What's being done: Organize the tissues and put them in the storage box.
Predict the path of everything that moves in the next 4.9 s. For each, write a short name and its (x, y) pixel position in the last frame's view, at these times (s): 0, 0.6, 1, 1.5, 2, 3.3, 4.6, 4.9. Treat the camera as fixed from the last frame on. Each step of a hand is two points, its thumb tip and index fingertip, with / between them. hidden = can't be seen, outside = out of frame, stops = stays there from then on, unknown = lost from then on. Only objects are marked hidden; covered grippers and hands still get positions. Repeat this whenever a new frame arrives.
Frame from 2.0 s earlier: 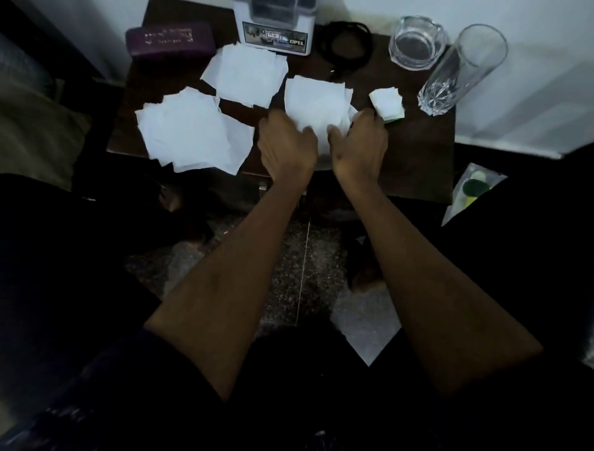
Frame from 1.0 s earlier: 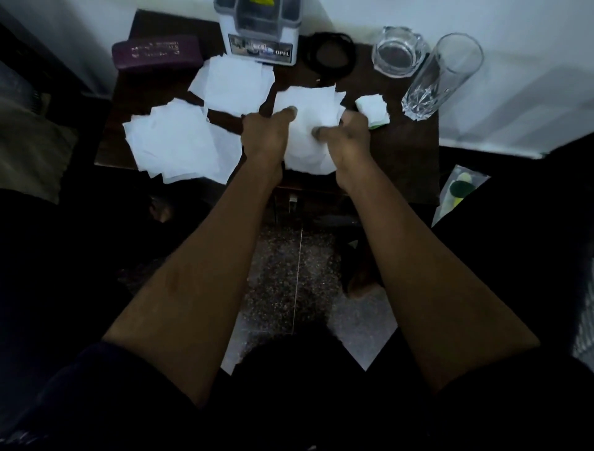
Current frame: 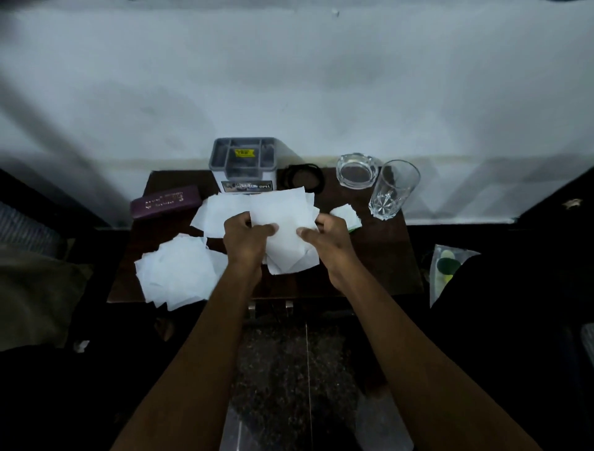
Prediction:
stack of white tissues: (286, 229) (285, 215) (280, 203) (276, 200) (280, 194) (262, 135) (268, 154) (268, 154)
stack of white tissues: (178, 272) (178, 272) (178, 272) (178, 272) (178, 272) (178, 272) (184, 271) (191, 276)
left hand: (275, 228)/(268, 219) (274, 220)/(268, 204) (271, 204)/(259, 187) (258, 198)/(258, 184) (232, 172)/(256, 171) (286, 233)/(290, 226) (169, 266)/(152, 257) (178, 271)/(171, 268)
right hand: (302, 233)/(298, 221) (300, 222)/(296, 205) (295, 207)/(290, 188) (289, 194)/(289, 174) (311, 190)/(290, 180) (274, 138)/(273, 116) (214, 269)/(223, 251) (207, 272)/(215, 256)

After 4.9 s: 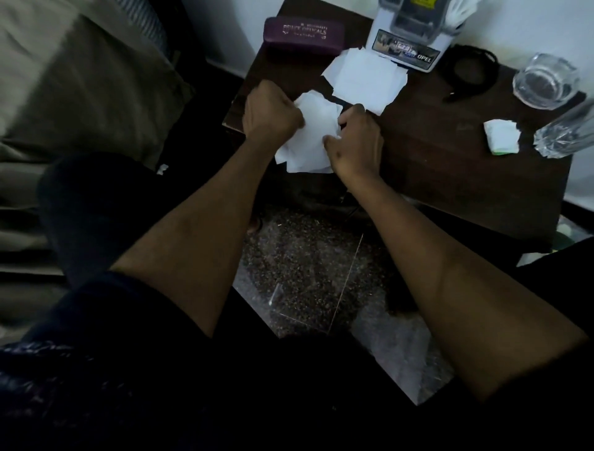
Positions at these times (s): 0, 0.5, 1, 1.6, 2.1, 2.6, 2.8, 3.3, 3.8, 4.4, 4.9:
stack of white tissues: (311, 133) (330, 93) (371, 91) (396, 61) outside outside outside outside outside stops
stack of white tissues: (366, 79) (366, 79) (366, 79) (366, 79) (366, 79) (366, 79) (366, 79) (366, 79) (370, 78) (375, 82) (373, 102)
left hand: (297, 124)/(290, 118) (316, 86)/(309, 80) (348, 92)/(349, 61) (336, 57)/(374, 38) (334, 34)/(355, 9) outside outside outside (353, 72)/(331, 66) (360, 83)/(350, 78) (375, 110)/(359, 104)
right hand: (328, 136)/(343, 122) (349, 87)/(358, 97) (379, 83)/(379, 73) (442, 37)/(412, 37) outside outside outside outside (393, 107)/(401, 92) (394, 108)/(400, 103) (426, 82)/(409, 116)

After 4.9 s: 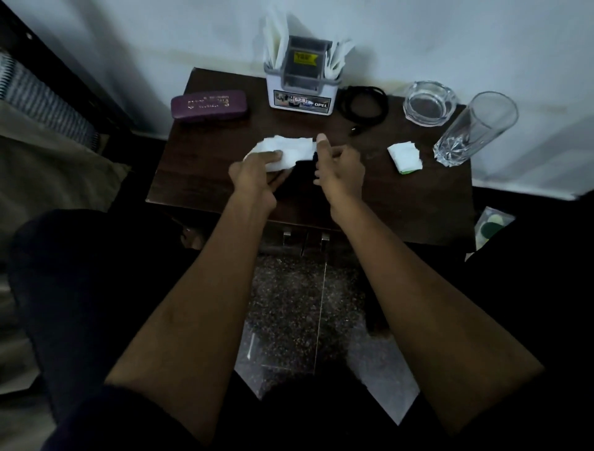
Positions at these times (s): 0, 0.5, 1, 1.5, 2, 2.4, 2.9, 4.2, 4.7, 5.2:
stack of white tissues: (284, 152) (304, 176) (302, 172) (298, 133) (299, 160) (302, 124) (296, 15) (311, 22) (306, 30) (297, 41)
left hand: (285, 160)/(272, 156) (294, 182)/(282, 177) (288, 172)/(283, 168) (283, 152)/(283, 136) (296, 167)/(302, 153) (287, 147)/(289, 128) (246, 46)/(278, 20) (285, 52)/(262, 8) (272, 42)/(261, 27) (275, 20)/(259, 15)
right hand: (318, 129)/(318, 158) (316, 181)/(317, 174) (311, 177)/(310, 172) (316, 157)/(316, 141) (304, 162)/(308, 159) (317, 129)/(314, 112) outside outside (334, 9)/outside (312, 31)/(296, 26)

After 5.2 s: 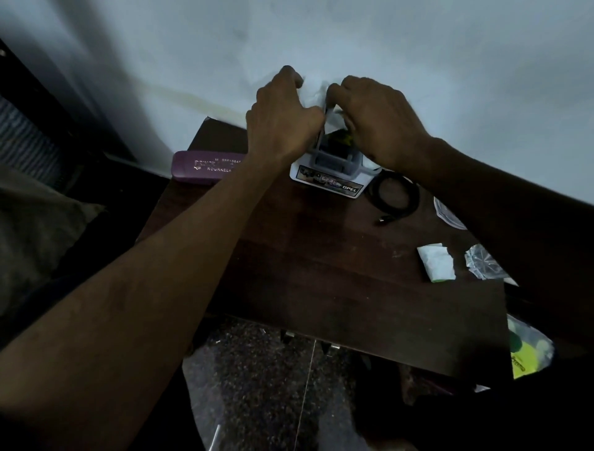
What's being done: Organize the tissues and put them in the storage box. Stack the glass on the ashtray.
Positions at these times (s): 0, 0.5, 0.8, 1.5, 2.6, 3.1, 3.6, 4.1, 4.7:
stack of white tissues: (336, 119) (367, 95) (359, 107) (358, 113) (338, 114) (339, 111) (343, 112) stops
left hand: (321, 98)/(301, 86) (343, 137)/(350, 126) (317, 143)/(330, 132) (323, 136)/(347, 121) (306, 123)/(321, 124) (286, 126)/(305, 116) (396, 196)/(410, 167) (449, 300)/(442, 246) (431, 281)/(427, 251)
right hand: (356, 113)/(339, 105) (383, 65)/(372, 60) (379, 100)/(367, 87) (393, 111)/(373, 92) (351, 116)/(339, 109) (365, 121)/(347, 105) outside outside outside/(592, 310)

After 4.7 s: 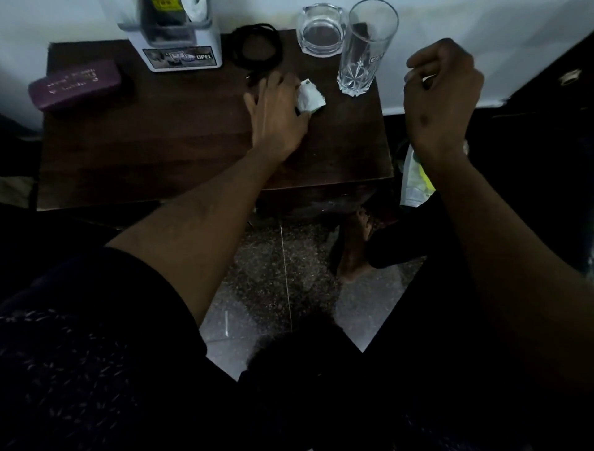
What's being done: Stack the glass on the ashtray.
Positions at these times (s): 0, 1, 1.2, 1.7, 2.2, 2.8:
small white and green tissue wrapper: (310, 97) (465, 140) (444, 168) (433, 168) (422, 167) (422, 167)
tall clear drinking glass: (366, 48) (366, 48) (366, 48) (363, 46) outside outside
left hand: (304, 114)/(294, 88) (438, 179)/(452, 139) (444, 166)/(451, 137) (370, 59)/(340, 24) outside (332, 2)/outside
right hand: (420, 74)/(412, 68) (468, 150)/(476, 152) (458, 158)/(477, 154) (362, 62)/(380, 28) outside (326, 3)/outside

